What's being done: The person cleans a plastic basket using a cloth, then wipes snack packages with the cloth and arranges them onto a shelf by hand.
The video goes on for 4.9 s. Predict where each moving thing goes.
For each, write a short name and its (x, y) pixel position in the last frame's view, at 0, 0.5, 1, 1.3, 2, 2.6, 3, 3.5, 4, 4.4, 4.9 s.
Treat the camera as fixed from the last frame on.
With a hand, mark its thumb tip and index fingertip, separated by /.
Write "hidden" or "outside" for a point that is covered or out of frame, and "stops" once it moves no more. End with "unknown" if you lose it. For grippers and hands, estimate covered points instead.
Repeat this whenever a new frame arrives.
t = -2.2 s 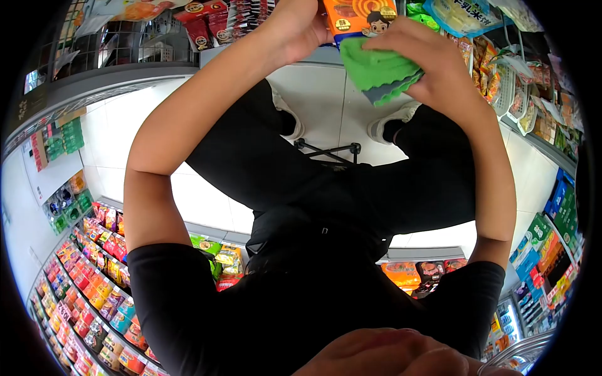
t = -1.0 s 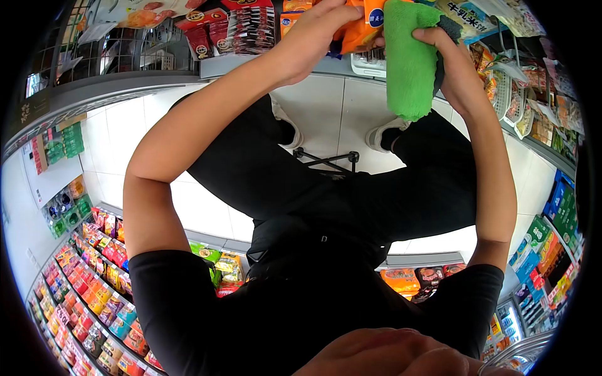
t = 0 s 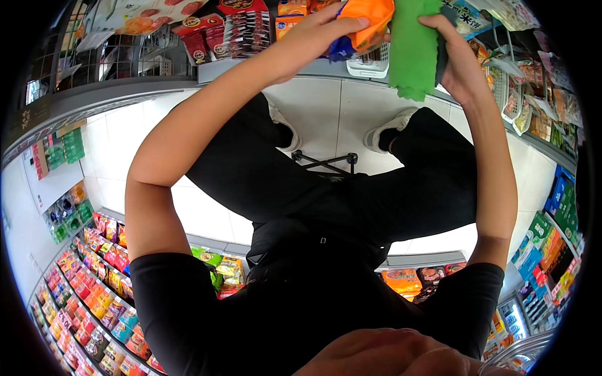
green cleaning cloth: (415, 45) (432, 69) (420, 82) (421, 91) (426, 97) (427, 99) (427, 95) (424, 100) (426, 103) (426, 107) (426, 111)
orange and blue snack bag: (363, 23) (355, 45) (360, 65) (362, 69) (367, 71) (368, 71) (365, 64) (363, 67) (364, 72) (367, 78) (365, 83)
left hand: (364, 20)/(360, 5) (353, 55)/(349, 26) (355, 72)/(355, 40) (357, 76)/(359, 50) (342, 72)/(343, 56) (338, 70)/(327, 61) (331, 66)/(319, 55) (357, 69)/(351, 50) (359, 73)/(353, 62) (363, 75)/(360, 60) (362, 78)/(355, 67)
right hand: (424, 20)/(403, 18) (415, 45)/(408, 34) (389, 68)/(392, 51) (393, 68)/(399, 61) (399, 68)/(406, 65) (400, 66)/(405, 63) (402, 62)/(411, 61) (398, 67)/(409, 66) (398, 71)/(410, 68) (391, 82)/(409, 72) (390, 84)/(407, 75)

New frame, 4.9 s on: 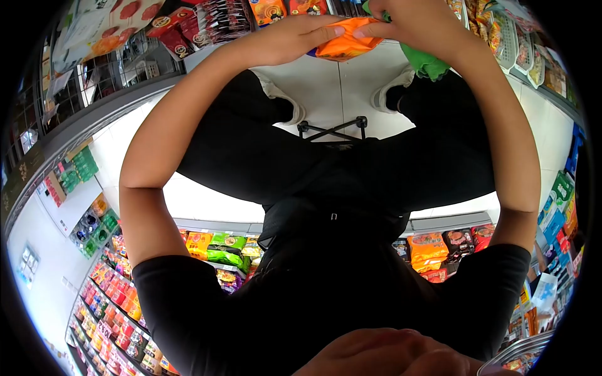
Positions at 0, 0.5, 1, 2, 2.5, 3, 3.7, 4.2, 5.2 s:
green cleaning cloth: (425, 62) (435, 66) (434, 71) (437, 73) (434, 58) (428, 44) outside outside outside
orange and blue snack bag: (347, 39) (350, 52) (350, 55) (356, 54) (356, 34) (350, 25) (347, 19) (307, 17) (335, 8)
left hand: (341, 35)/(335, 24) (345, 44)/(347, 34) (341, 43)/(346, 36) (331, 59)/(325, 43) (322, 46)/(311, 40) (311, 36)/(294, 36) (313, 7)/(293, 12) outside/(336, 5) (351, 16)/outside
right hand: (376, 36)/(395, 23) (385, 49)/(392, 37) (386, 49)/(397, 40) (390, 52)/(399, 45) (393, 29)/(402, 19) (387, 16)/(394, 4) (392, 6)/outside outside outside

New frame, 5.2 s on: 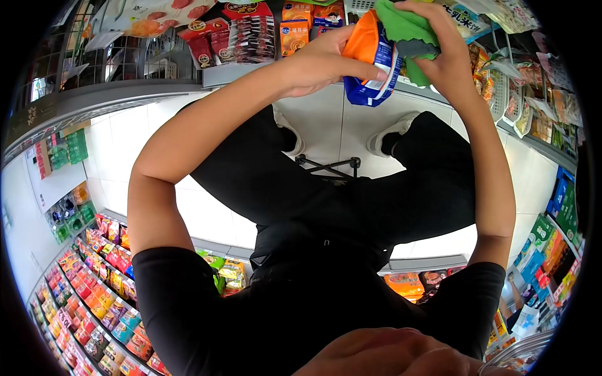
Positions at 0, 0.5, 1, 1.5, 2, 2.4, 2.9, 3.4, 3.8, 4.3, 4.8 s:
green cleaning cloth: (407, 36) (407, 42) (391, 49) (397, 68) (370, 101) (364, 104) (365, 106) (362, 103) (361, 108) (390, 125) (406, 44)
orange and blue snack bag: (371, 61) (371, 72) (355, 64) (345, 50) (340, 39) (338, 39) (345, 43) (339, 35) (327, 36) (301, 36) (350, 65)
left hand: (383, 71)/(384, 43) (368, 32)/(381, 38) (346, 16)/(375, 31) (333, 14)/(351, 22) (322, 8)/(344, 17) (312, 2)/(335, 9) (323, 5)/(344, 11) (307, 0)/(330, 9) (301, 5)/(326, 11) (293, 12)/(295, 21) (342, 27)/(366, 45)
right hand: (408, 42)/(402, 8) (403, 50)/(403, 16) (395, 61)/(383, 26) (405, 73)/(373, 31) (377, 113)/(351, 63) (374, 110)/(355, 78) (373, 113)/(359, 73) (371, 111)/(346, 56) (367, 115)/(345, 66) (403, 125)/(385, 98) (416, 50)/(407, 18)

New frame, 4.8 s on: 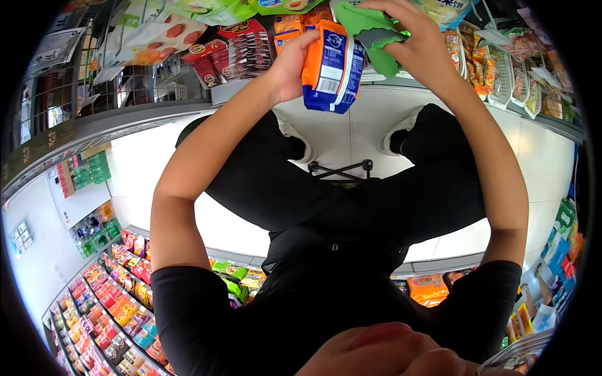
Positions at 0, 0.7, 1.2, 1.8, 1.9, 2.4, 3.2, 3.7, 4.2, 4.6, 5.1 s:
green cleaning cloth: (372, 33) (332, 71) (329, 94) (362, 77) (368, 75) (387, 59) (396, 52) (398, 53) (400, 52) (402, 53) (380, 53)
orange and blue snack bag: (332, 66) (318, 38) (305, 36) (306, 42) (307, 41) (300, 42) (290, 82) (286, 69) (288, 64) (294, 65) (298, 75)
left hand: (316, 31)/(345, 44) (298, 23)/(333, 24) (279, 13)/(319, 9) (277, 14)/(314, 6) (276, 13)/(312, 5) (277, 14)/(305, 16) (297, 78)/(269, 77) (299, 64)/(267, 68) (306, 69)/(270, 65) (299, 64)/(271, 56) (308, 69)/(304, 51)
right hand: (385, 37)/(365, 7) (343, 79)/(314, 54) (347, 97)/(313, 77) (370, 81)/(348, 63) (376, 78)/(358, 61) (393, 61)/(381, 44) (394, 51)/(385, 33) (396, 50)/(390, 35) (400, 51)/(391, 34) (398, 50)/(388, 31) (383, 55)/(367, 40)

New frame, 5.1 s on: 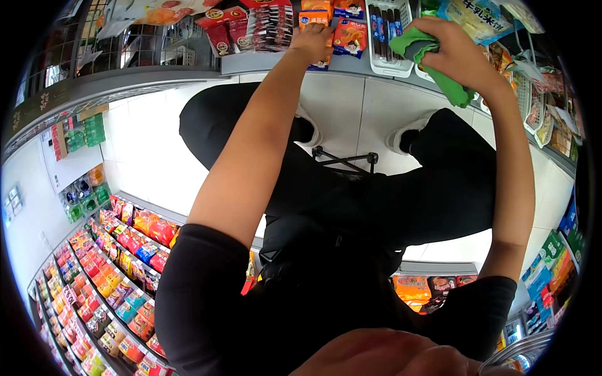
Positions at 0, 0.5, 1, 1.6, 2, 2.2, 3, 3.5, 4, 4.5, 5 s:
green cleaning cloth: (423, 55) (432, 53) (425, 47) (432, 51) (433, 53) (438, 68) (439, 64) (431, 68) (399, 56) (404, 52) (426, 31)
orange and blue snack bag: (320, 56) (313, 45) stops
orange and blue snack bag: (314, 19) (314, 19) (314, 19) (314, 19) (314, 19) (314, 19) (304, 22) (356, 56) (357, 47) (358, 45) (374, 50)
left hand: (331, 52)/(330, 33) (326, 36)/(320, 23) (329, 19)/(317, 9) (307, 12)/(315, 6) (301, 10)/(312, 4) (308, 11)/(313, 6) (292, 12)/(298, 5) (337, 24)/(344, 25) outside outside/(385, 6) (383, 23)/(379, 17)
right hand: (426, 57)/(412, 38) (429, 55)/(420, 30) (427, 50)/(425, 37) (431, 51)/(423, 32) (432, 53)/(423, 32) (432, 58)/(432, 46) (434, 56)/(427, 40) (429, 55)/(409, 30) (402, 30)/(401, 22) (407, 21)/(402, 21) (426, 30)/outside

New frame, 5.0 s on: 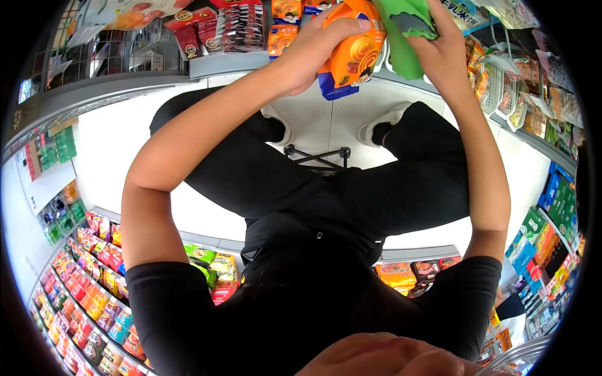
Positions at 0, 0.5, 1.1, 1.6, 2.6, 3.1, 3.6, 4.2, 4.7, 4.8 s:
green cleaning cloth: (404, 30) (398, 27) (395, 32) (402, 35) (385, 41) (353, 84) (366, 76) (354, 88) (356, 91) (362, 87)
orange and blue snack bag: (350, 49) (349, 59) (349, 65) (350, 64) (347, 68) (338, 34) (331, 37) (334, 40) stops
left hand: (362, 23)/(355, 16) (369, 35)/(371, 37) (368, 39)/(373, 44) (363, 36)/(373, 44) (339, 5)/(372, 19) outside/(369, 13) outside outside outside outside
right hand: (405, 29)/outside (400, 34)/(386, 2) (397, 39)/(384, 12) (398, 44)/(386, 15) (382, 48)/(370, 12) (362, 86)/(336, 57) (395, 79)/(354, 54) (383, 90)/(339, 66) (376, 95)/(341, 68) (383, 90)/(348, 65)

